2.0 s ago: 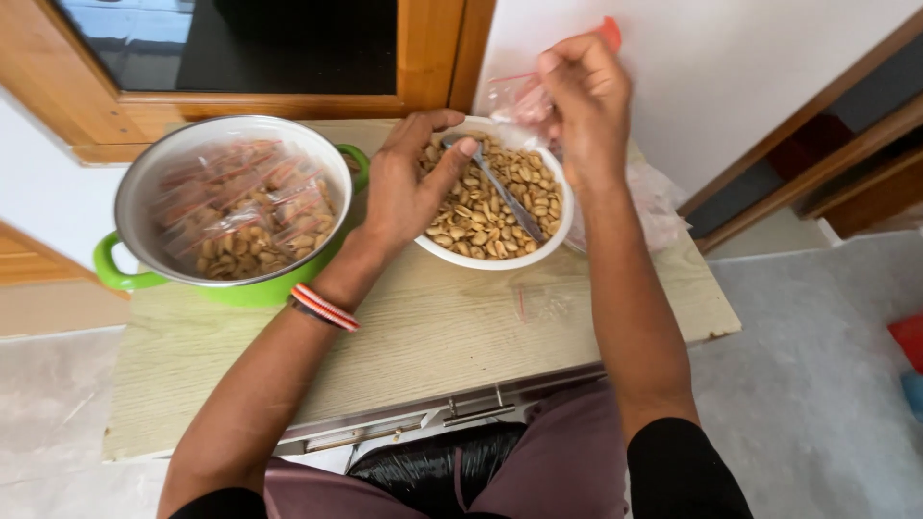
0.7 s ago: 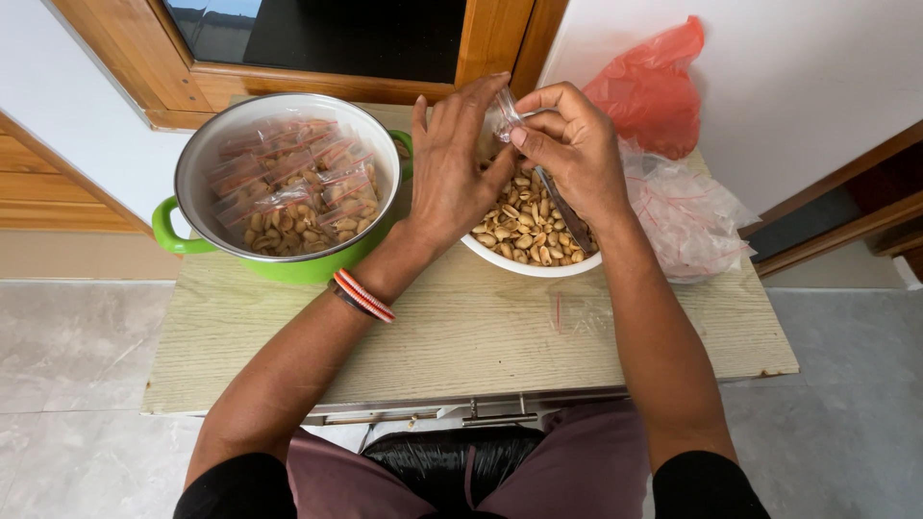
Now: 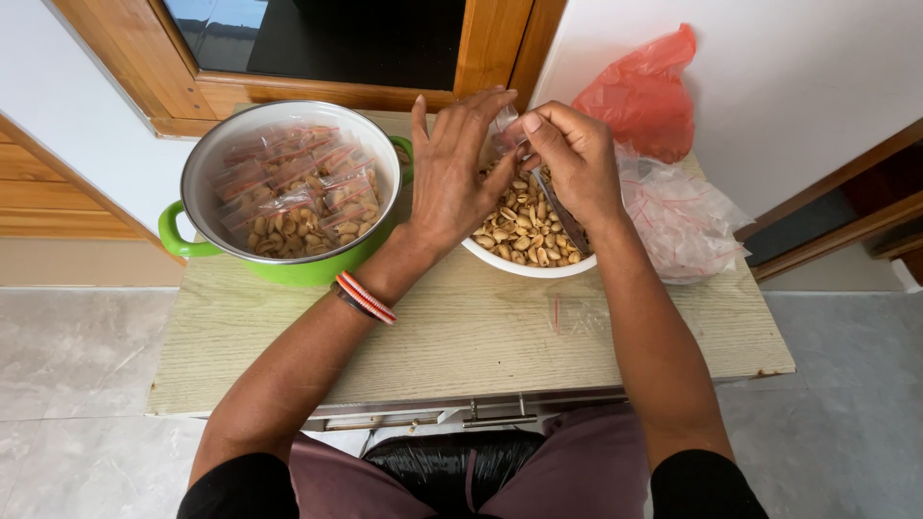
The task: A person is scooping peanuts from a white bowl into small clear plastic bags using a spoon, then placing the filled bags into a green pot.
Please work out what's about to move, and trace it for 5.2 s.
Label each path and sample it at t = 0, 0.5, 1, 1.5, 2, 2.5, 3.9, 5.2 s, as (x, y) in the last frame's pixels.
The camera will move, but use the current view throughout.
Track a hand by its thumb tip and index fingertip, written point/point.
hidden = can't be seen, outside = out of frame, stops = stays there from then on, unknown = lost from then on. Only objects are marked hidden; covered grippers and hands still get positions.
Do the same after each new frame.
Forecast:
metal spoon: (557, 206) (557, 206) (555, 197) (559, 184) (657, 114) (627, 132) (625, 93) (575, 120)
left hand: (519, 150)/(512, 95) (516, 149)/(512, 100) (520, 151)/(512, 93) (518, 151)/(510, 95) (520, 151)/(510, 102) (519, 155)/(510, 102) (522, 168)/(519, 111) (519, 156)/(506, 98)
right hand: (526, 118)/(509, 131) (540, 108)/(526, 118) (582, 207)/(544, 192) (554, 191)/(538, 188) (699, 80)/(662, 97) (654, 84)/(626, 114) (674, 33)/(637, 75) (611, 91)/(586, 111)

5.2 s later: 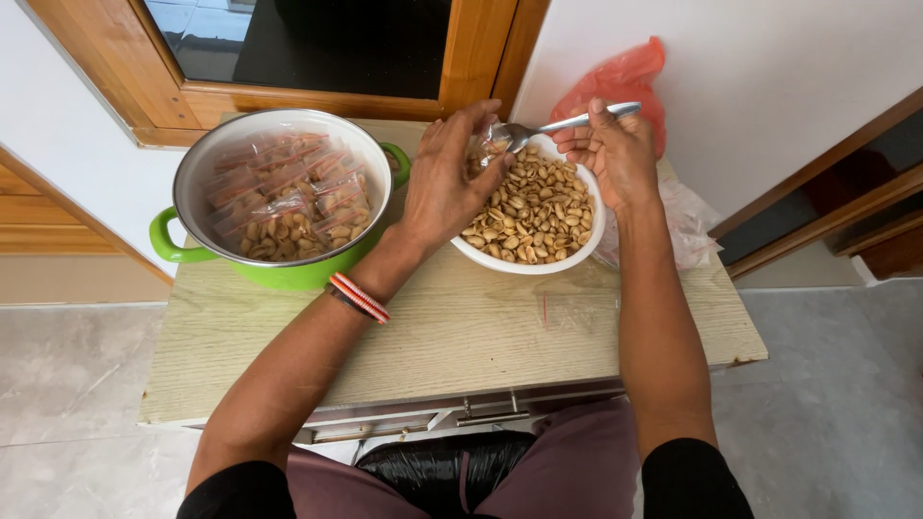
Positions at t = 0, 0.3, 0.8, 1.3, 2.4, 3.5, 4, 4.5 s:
metal spoon: (562, 124) (570, 134) (583, 140) (610, 111) (606, 110) (564, 153) (562, 145) (600, 126)
right hand: (592, 98)/(570, 117) (593, 101)/(575, 129) (608, 100)/(592, 124) (653, 64)/(625, 95) (655, 67)/(625, 88) (618, 107)/(603, 129) (620, 99)/(608, 112) (678, 97)/(652, 110)

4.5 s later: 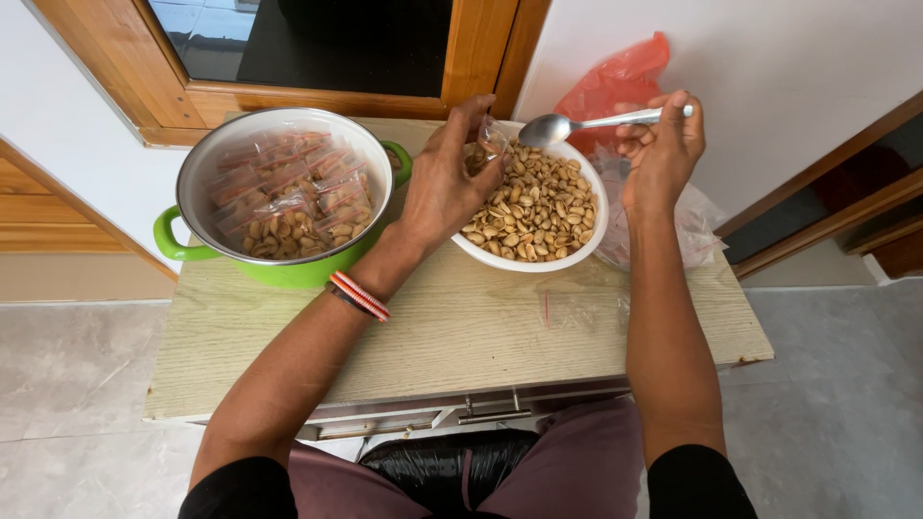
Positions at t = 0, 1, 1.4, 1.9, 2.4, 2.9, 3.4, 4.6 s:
metal spoon: (601, 123) (614, 121) (596, 98) (563, 154) (562, 161) (518, 166) stops
small clear zip bag: (487, 148) (486, 148) (489, 147) (483, 149) (482, 148) (485, 142) (501, 138) (516, 129)
right hand: (681, 93)/(655, 106) (700, 77)/(671, 94) (688, 59)/(659, 68) (614, 120)/(616, 116) (607, 130)/(605, 135) (524, 144)/(519, 115) (528, 123)/(530, 117) (499, 146)/(519, 92)

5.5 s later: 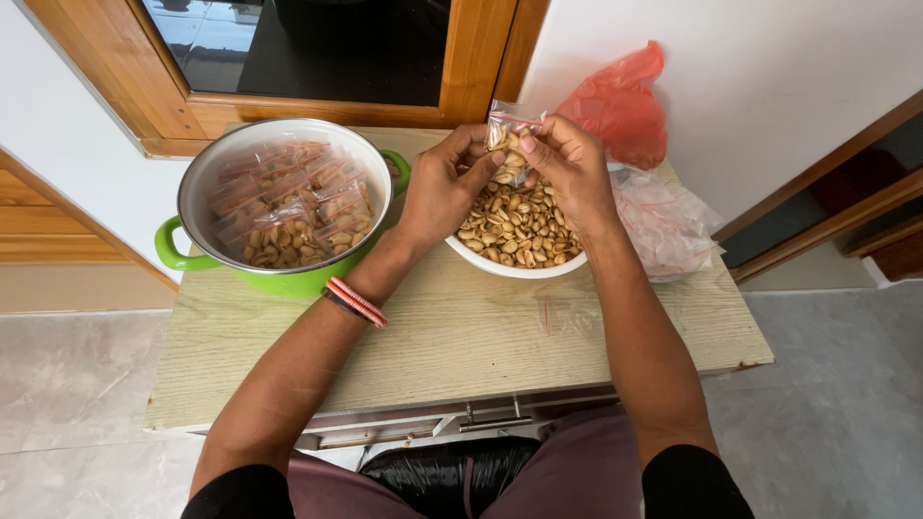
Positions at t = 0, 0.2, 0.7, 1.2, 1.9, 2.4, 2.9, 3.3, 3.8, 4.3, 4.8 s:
small clear zip bag: (511, 143) (508, 144) (507, 142) (501, 151) (501, 159) (503, 166) (325, 147) (311, 220) (329, 220) (309, 243) (309, 243)
left hand: (502, 155)/(504, 130) (500, 153)/(501, 131) (500, 158)/(496, 123) (500, 153)/(500, 126) (493, 140)/(500, 134) (493, 147)/(499, 142) (336, 112)/(338, 112) (312, 214)/(315, 208) (313, 242)/(313, 243) (385, 167)/(384, 152) (570, 91)/(582, 66)
right hand: (521, 137)/(520, 137) (519, 137)/(521, 137) (499, 162)/(513, 157) (514, 149)/(515, 144) (517, 147)/(516, 144) (537, 131)/(531, 131) (530, 130)/(529, 130) (525, 127)/(524, 129) (525, 130)/(523, 132) (726, 108)/(718, 101) (594, 170)/(608, 147)

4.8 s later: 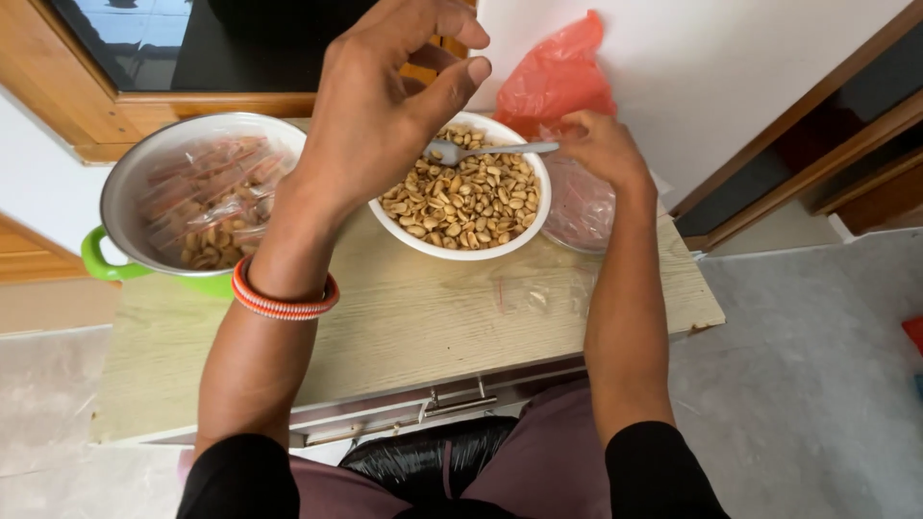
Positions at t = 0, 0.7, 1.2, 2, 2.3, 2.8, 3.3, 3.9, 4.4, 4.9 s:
metal spoon: (493, 150) (493, 150) (493, 150) (493, 150) (493, 150) (493, 150) (493, 150) (484, 151) (472, 128) (503, 109)
small clear zip bag: hidden (580, 115) (454, 118) (452, 88) (464, 107) (451, 94) (452, 89) (394, 96) (393, 112) (402, 115)
left hand: (474, 68)/(481, 42) (462, 82)/(459, 67) (442, 97)/(444, 39) (458, 134)/(457, 50) (476, 150)/(480, 74) (487, 114)/(473, 56) (477, 109)/(468, 56) (413, 98)/(391, 62) (400, 95)/(379, 72) (413, 102)/(390, 75)
right hand: (542, 148)/(557, 124) (571, 106)/(574, 86) (440, 89)/(426, 49) (474, 80)/(466, 41) (469, 89)/(453, 42) (481, 80)/(467, 28) (473, 64)/(463, 30) (493, 151)/(490, 157) (489, 136)/(466, 123) (535, 113)/(508, 107)

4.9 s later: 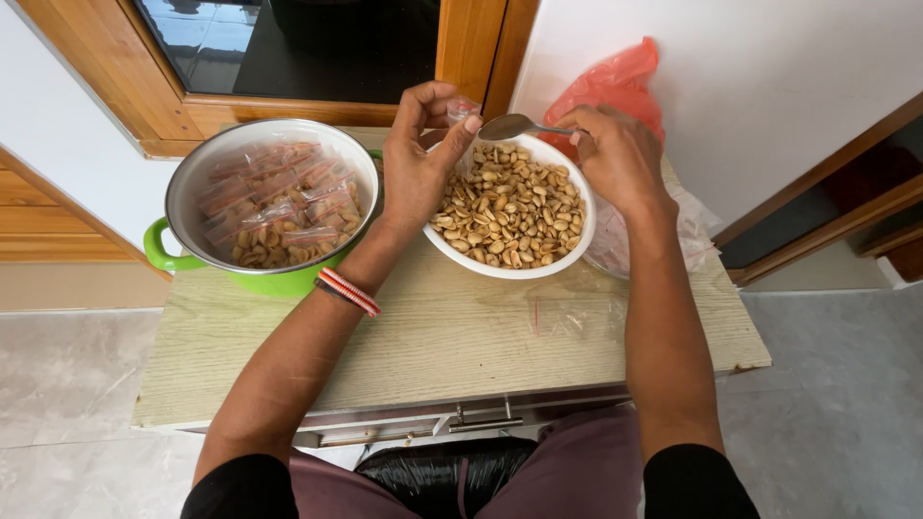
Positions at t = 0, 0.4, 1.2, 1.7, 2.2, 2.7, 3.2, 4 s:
metal spoon: (551, 130) (539, 168) (548, 136) (591, 126) (567, 148) (579, 143) (606, 118) (564, 84)
small clear zip bag: (461, 133) (467, 133) (473, 142) (472, 148) (474, 146) (481, 152) (483, 151) (477, 142)
left hand: (475, 121)/(454, 93) (484, 129)/(461, 98) (498, 146)/(480, 114) (498, 162)/(490, 124) (502, 154)/(494, 121) (501, 172)/(499, 126) (500, 172)/(499, 123) (498, 165)/(492, 112)
right hand: (587, 136)/(560, 129) (573, 171)/(542, 163) (578, 101)/(566, 120) (671, 74)/(629, 96) (592, 89)/(581, 123) (629, 78)/(607, 113) (688, 64)/(651, 96) (617, 14)/(596, 50)

